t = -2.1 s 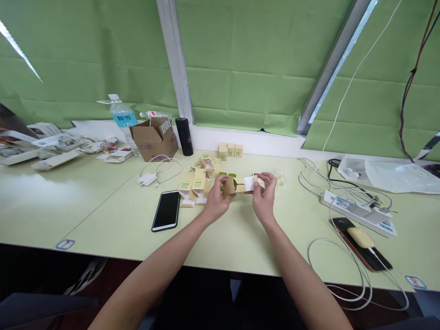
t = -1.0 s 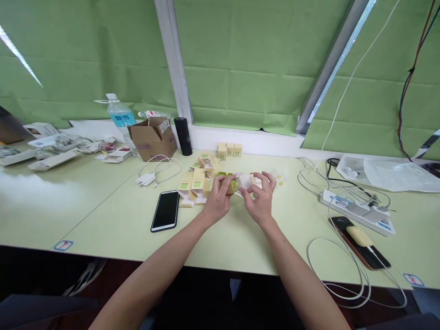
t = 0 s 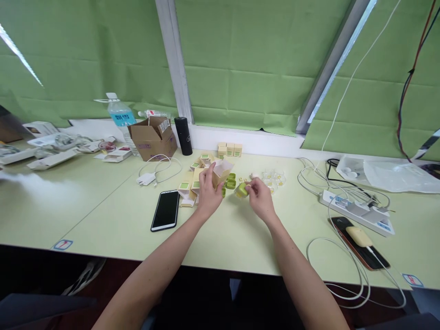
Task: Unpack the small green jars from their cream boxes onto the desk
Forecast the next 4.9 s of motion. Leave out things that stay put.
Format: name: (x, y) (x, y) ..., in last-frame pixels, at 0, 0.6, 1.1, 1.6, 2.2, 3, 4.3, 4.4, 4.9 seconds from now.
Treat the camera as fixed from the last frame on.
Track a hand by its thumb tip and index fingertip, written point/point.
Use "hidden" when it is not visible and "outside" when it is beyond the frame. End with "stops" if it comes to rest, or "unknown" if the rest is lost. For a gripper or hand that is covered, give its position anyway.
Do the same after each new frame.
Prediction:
cream box with green label: (218, 174) (227, 177) (241, 181) (241, 181) (240, 185) (239, 183) (237, 183) (237, 183) (205, 168)
small green jar: (241, 191) (238, 205) stops
left hand: (220, 183)/(215, 163) (222, 177)/(221, 173) (225, 180)/(235, 177) (237, 190)/(232, 176) (239, 191)/(233, 179) (241, 197)/(233, 181) (231, 184)/(226, 192) (233, 185)/(227, 193) (196, 170)/(194, 180)
right hand: (246, 186)/(249, 189) (244, 183)/(244, 180) (247, 182)/(242, 178) (243, 183)/(246, 181) (250, 178)/(249, 180) (246, 181)/(240, 183) (243, 185)/(242, 184) (243, 185)/(243, 187) (250, 179)/(246, 180)

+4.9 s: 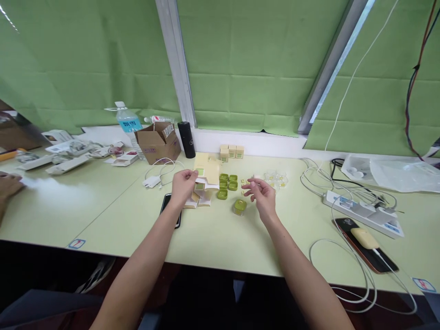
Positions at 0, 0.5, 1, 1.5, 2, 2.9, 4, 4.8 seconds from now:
cream box with green label: (207, 171) (196, 178) (196, 176) stops
small green jar: (240, 206) (240, 206) (240, 206) (240, 205) (237, 202) (225, 182) (229, 184) (232, 188)
clear plastic lid: (240, 212) (240, 212) (240, 212) (240, 212) (239, 209) (236, 205) (280, 177) (283, 176)
left hand: (198, 172)/(197, 182) (189, 180)/(187, 189) (206, 182)/(207, 179) (239, 215)/(241, 203) (239, 212)/(236, 205) (227, 184)/(224, 176) (233, 186)/(229, 179) (232, 188)/(235, 188)
right hand: (250, 181)/(248, 182) (250, 181)/(248, 183) (262, 178)/(258, 182) (254, 184)/(252, 187) (243, 199)/(241, 200) (242, 209)/(239, 208) (282, 177)/(280, 177) (241, 194)/(238, 187)

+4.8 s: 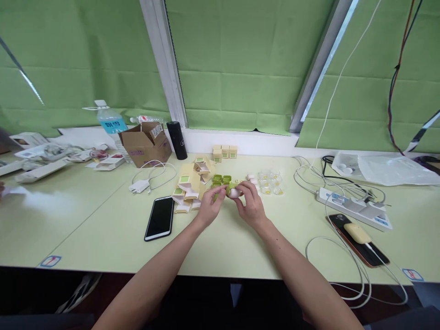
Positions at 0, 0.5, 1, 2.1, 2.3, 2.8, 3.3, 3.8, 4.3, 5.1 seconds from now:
pale pink egg-shaped item: (234, 192) (234, 191) (232, 192) (232, 194) (232, 194) (230, 193) (233, 189) (240, 187) (272, 175) (261, 210)
left hand: (226, 189)/(230, 189) (232, 193)/(231, 183) (229, 193)/(232, 184) (226, 192)/(233, 186) (225, 192)/(232, 188) (226, 192)/(230, 187) (231, 193)/(233, 183) (231, 193)/(231, 182) (223, 189)/(222, 177) (226, 191)/(225, 179)
right hand: (236, 195)/(233, 188) (235, 197)/(231, 187) (235, 197)/(230, 188) (234, 198)/(230, 188) (233, 198)/(229, 188) (231, 198)/(227, 185) (235, 195)/(231, 184) (242, 191)/(240, 181) (271, 181)/(280, 167) (264, 216)/(261, 210)

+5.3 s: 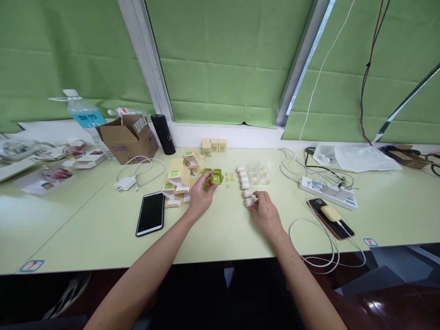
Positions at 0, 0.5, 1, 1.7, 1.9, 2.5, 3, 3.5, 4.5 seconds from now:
left hand: (216, 184)/(214, 172) (215, 184)/(214, 173) (216, 184)/(214, 172) (219, 184)/(216, 172) (216, 183)/(213, 170) (215, 179)/(219, 188) (214, 178)/(220, 186) stops
right hand: (253, 206)/(251, 197) (252, 208)/(257, 214) (254, 202)/(260, 208) (220, 185)/(215, 171) (223, 184)/(223, 172) (219, 190)/(216, 179) (219, 188)/(217, 177) stops

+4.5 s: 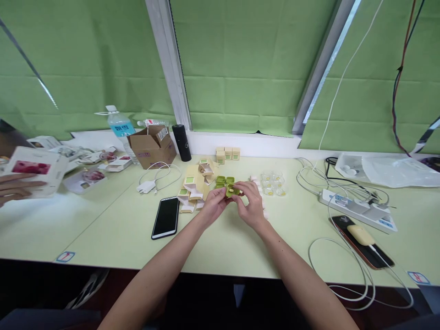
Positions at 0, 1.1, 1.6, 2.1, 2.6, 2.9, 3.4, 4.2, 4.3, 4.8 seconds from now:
left hand: (229, 189)/(234, 192) (228, 189)/(224, 184) (232, 198)/(232, 200) (236, 203)/(233, 204) (220, 193)/(226, 190) (227, 201)/(231, 202) (226, 197)/(230, 197) (223, 164)/(223, 155) (228, 164)/(225, 155) (231, 162)/(227, 159)
right hand: (234, 195)/(231, 189) (255, 194)/(249, 198) (263, 182)/(257, 182) (271, 190)/(265, 188) (271, 190)/(266, 190) (271, 189)/(267, 188) (271, 189)/(267, 189) (238, 241)/(240, 245) stops

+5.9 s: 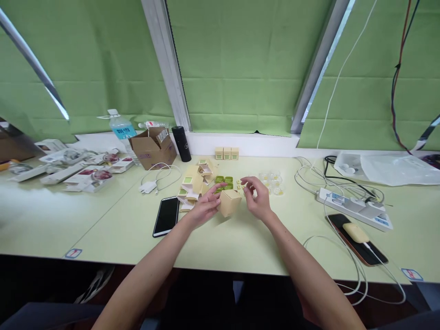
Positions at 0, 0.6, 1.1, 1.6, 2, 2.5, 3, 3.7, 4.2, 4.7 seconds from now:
left hand: (223, 201)/(226, 184) (223, 199)/(224, 185) (228, 203)/(226, 187) (230, 208)/(232, 193) (228, 209)/(233, 196) (228, 208)/(232, 194) (228, 207)/(232, 194) (231, 208)/(232, 198) (229, 205)/(228, 188) (226, 204)/(228, 188)
right hand: (246, 188)/(241, 182) (229, 200)/(230, 186) (233, 200)/(234, 187) (235, 205)/(234, 186) (237, 208)/(234, 186) (240, 204)/(240, 182) (234, 205)/(235, 185) (256, 187)/(254, 184) (246, 200)/(237, 199) (239, 199)/(239, 205)

